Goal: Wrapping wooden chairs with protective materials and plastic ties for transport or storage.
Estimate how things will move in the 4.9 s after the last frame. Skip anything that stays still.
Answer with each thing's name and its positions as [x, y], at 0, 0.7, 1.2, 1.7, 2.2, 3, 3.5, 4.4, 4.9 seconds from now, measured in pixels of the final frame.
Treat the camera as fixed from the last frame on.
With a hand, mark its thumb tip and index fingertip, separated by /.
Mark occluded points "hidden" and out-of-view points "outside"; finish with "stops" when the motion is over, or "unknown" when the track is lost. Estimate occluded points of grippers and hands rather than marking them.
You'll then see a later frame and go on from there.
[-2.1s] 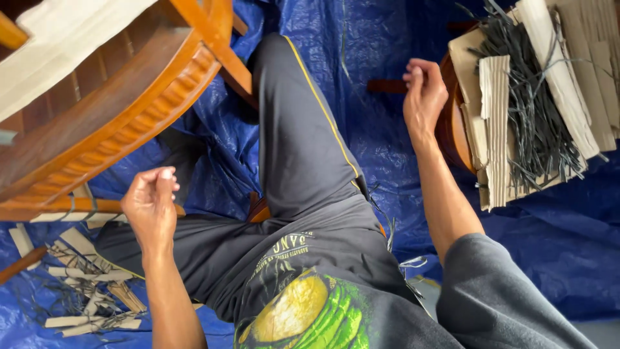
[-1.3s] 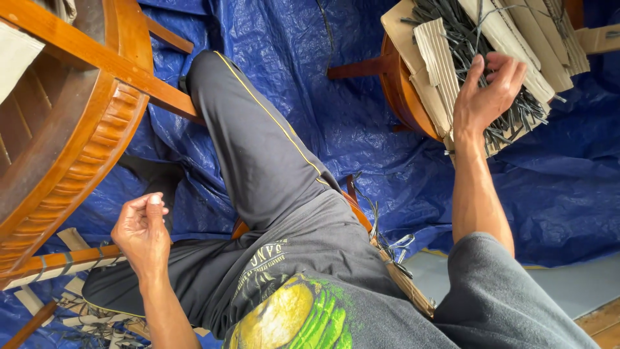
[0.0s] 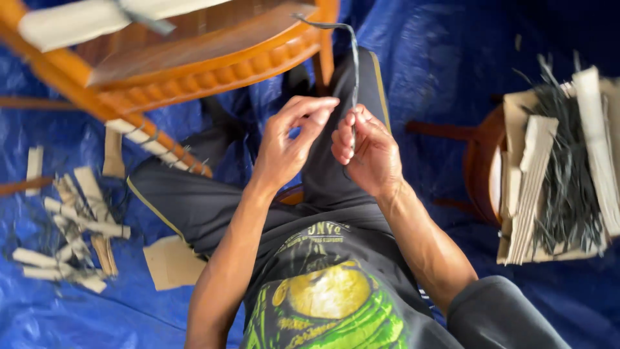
grey plastic tie strip: [355, 82] [207, 101] [160, 61] [123, 19] [126, 28] [157, 46] [117, 17] [121, 5] outside
left hand: [320, 115]/[329, 106] [105, 19]/outside [104, 17]/outside [102, 7]/outside [95, 15]/[100, 9] [112, 41]/[103, 29] [109, 34]/[99, 24] [98, 19]/[95, 15] [97, 16]/[91, 16]
right hand: [362, 114]/[353, 121] [201, 89]/[197, 92] [144, 25]/[139, 26] [147, 34]/[146, 33] [140, 43]/[140, 51] outside/[116, 3] outside [144, 43]/[140, 39] [123, 47]/[126, 52]

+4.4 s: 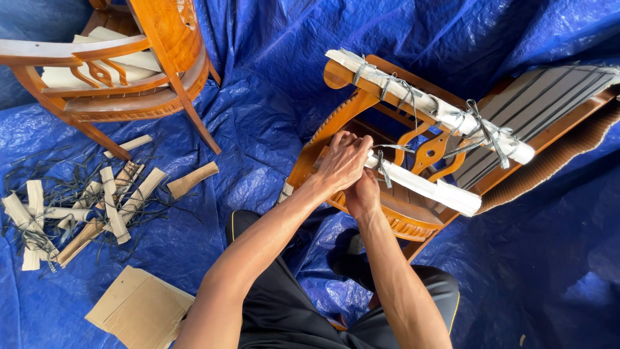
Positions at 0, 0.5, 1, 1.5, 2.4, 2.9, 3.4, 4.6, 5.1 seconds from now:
grey plastic tie strip: [376, 148] [375, 142] [369, 137] [365, 155] [350, 162] [361, 166] [367, 157] stops
left hand: [365, 148]/[364, 145] [368, 148]/[365, 146] [371, 140]/[368, 139] [364, 158]/[362, 155] [361, 165]/[360, 167] [347, 184]/[347, 188] [370, 146]/[364, 152] [356, 144]/[353, 154] [352, 160]/[352, 166]
right hand: [359, 165]/[356, 160] [349, 158]/[342, 158] [356, 174]/[345, 179] [354, 184]/[343, 195] [363, 165]/[361, 155] [377, 144]/[377, 145] [362, 167]/[365, 166] [385, 150]/[383, 148] [375, 140]/[381, 141]

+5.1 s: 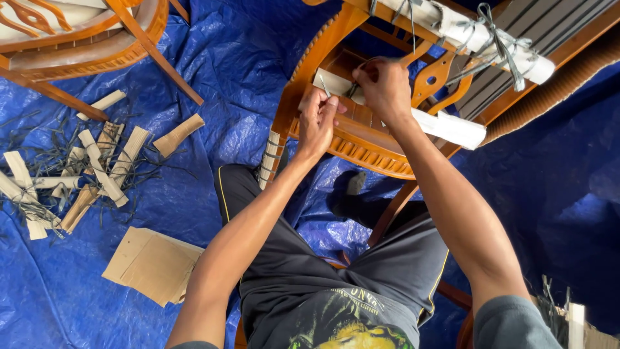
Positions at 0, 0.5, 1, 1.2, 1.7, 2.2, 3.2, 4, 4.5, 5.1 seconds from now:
grey plastic tie strip: [349, 91] [355, 89] [352, 69] [353, 64] [359, 73] [356, 86] [356, 90] [348, 76] stops
left hand: [333, 97]/[334, 104] [334, 100]/[328, 110] [348, 82]/[346, 87] [353, 59]/[347, 63] [343, 80]/[353, 65] [350, 89]/[350, 71] [345, 66]/[342, 66] [337, 213]/[339, 206] [295, 216]/[295, 210] [300, 220]/[299, 214]
right hand: [356, 69]/[363, 70] [363, 70]/[365, 71] [351, 77]/[356, 77] [353, 84]/[353, 83] [354, 84]/[356, 85] [360, 90]/[361, 78] [359, 121]/[359, 115] [431, 257]/[433, 250] [471, 298]/[475, 294] [519, 322]/[526, 321]

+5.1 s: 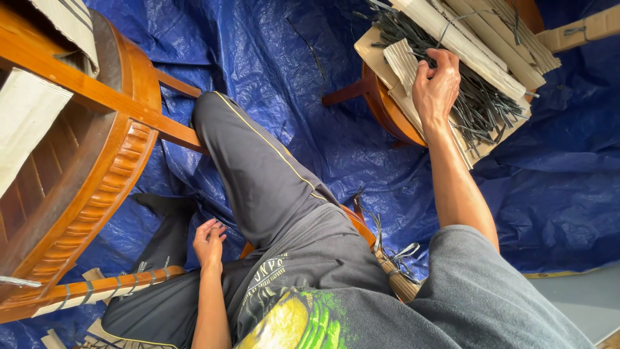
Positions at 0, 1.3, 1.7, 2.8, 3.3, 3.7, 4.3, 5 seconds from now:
grey plastic tie strip: [429, 61] [205, 199] [178, 197] [124, 258] [139, 241] [145, 270] [23, 181] outside
left hand: [217, 225]/[215, 220] [215, 192]/[192, 172] [203, 217]/[161, 191] [141, 253]/[149, 246] [90, 257]/[97, 249] outside outside outside
right hand: [423, 63]/[429, 52] [217, 238]/[192, 232] [201, 254]/[171, 244] [130, 274]/[106, 267] [157, 232]/[166, 234] [87, 226]/[89, 229] [11, 180]/[6, 184] [19, 189]/[14, 191]

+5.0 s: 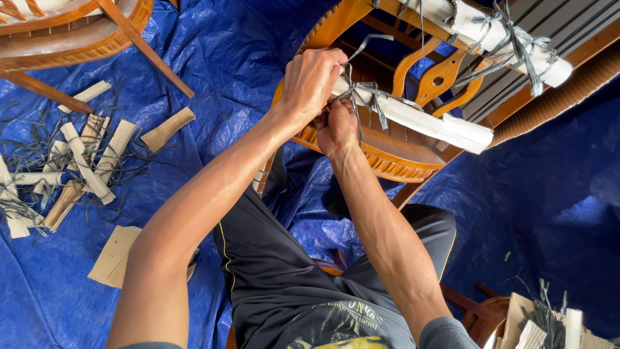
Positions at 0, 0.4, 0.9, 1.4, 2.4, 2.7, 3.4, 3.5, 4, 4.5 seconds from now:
grey plastic tie strip: [344, 68] [347, 62] [342, 70] [333, 81] [345, 82] [337, 83] [333, 81] [333, 80] [326, 74] [315, 77]
left hand: [339, 64]/[343, 56] [336, 67]/[336, 61] [338, 70]/[335, 65] [333, 76]/[332, 69] [325, 84]/[328, 77] [329, 81]/[328, 75] [323, 84]/[318, 79] [323, 89]/[317, 86] [322, 81]/[322, 85] [319, 83]/[318, 79]
right hand: [331, 98]/[331, 97] [328, 94]/[319, 93] [337, 88]/[323, 96] [333, 90]/[334, 95] [352, 47]/[360, 46] [352, 102]/[348, 103] [322, 98]/[312, 108] [322, 98]/[313, 110] [308, 122]/[308, 127] [330, 84]/[328, 77]

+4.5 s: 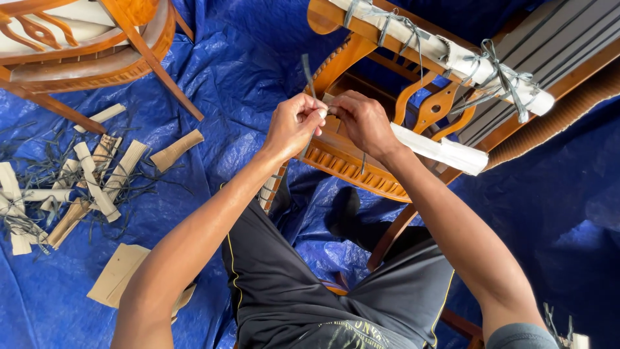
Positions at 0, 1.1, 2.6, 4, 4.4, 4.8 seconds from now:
grey plastic tie strip: [320, 107] [336, 103] [333, 104] [343, 97] stops
left hand: [323, 112]/[322, 109] [336, 104]/[332, 103] [311, 116]/[314, 129] [334, 96]/[341, 82] [338, 99]/[334, 82] [339, 96]/[340, 83]
right hand: [333, 113]/[331, 107] [348, 102]/[341, 98] [342, 87]/[346, 87] [344, 96]/[343, 99] [342, 102]/[346, 96] [349, 98]/[352, 90]

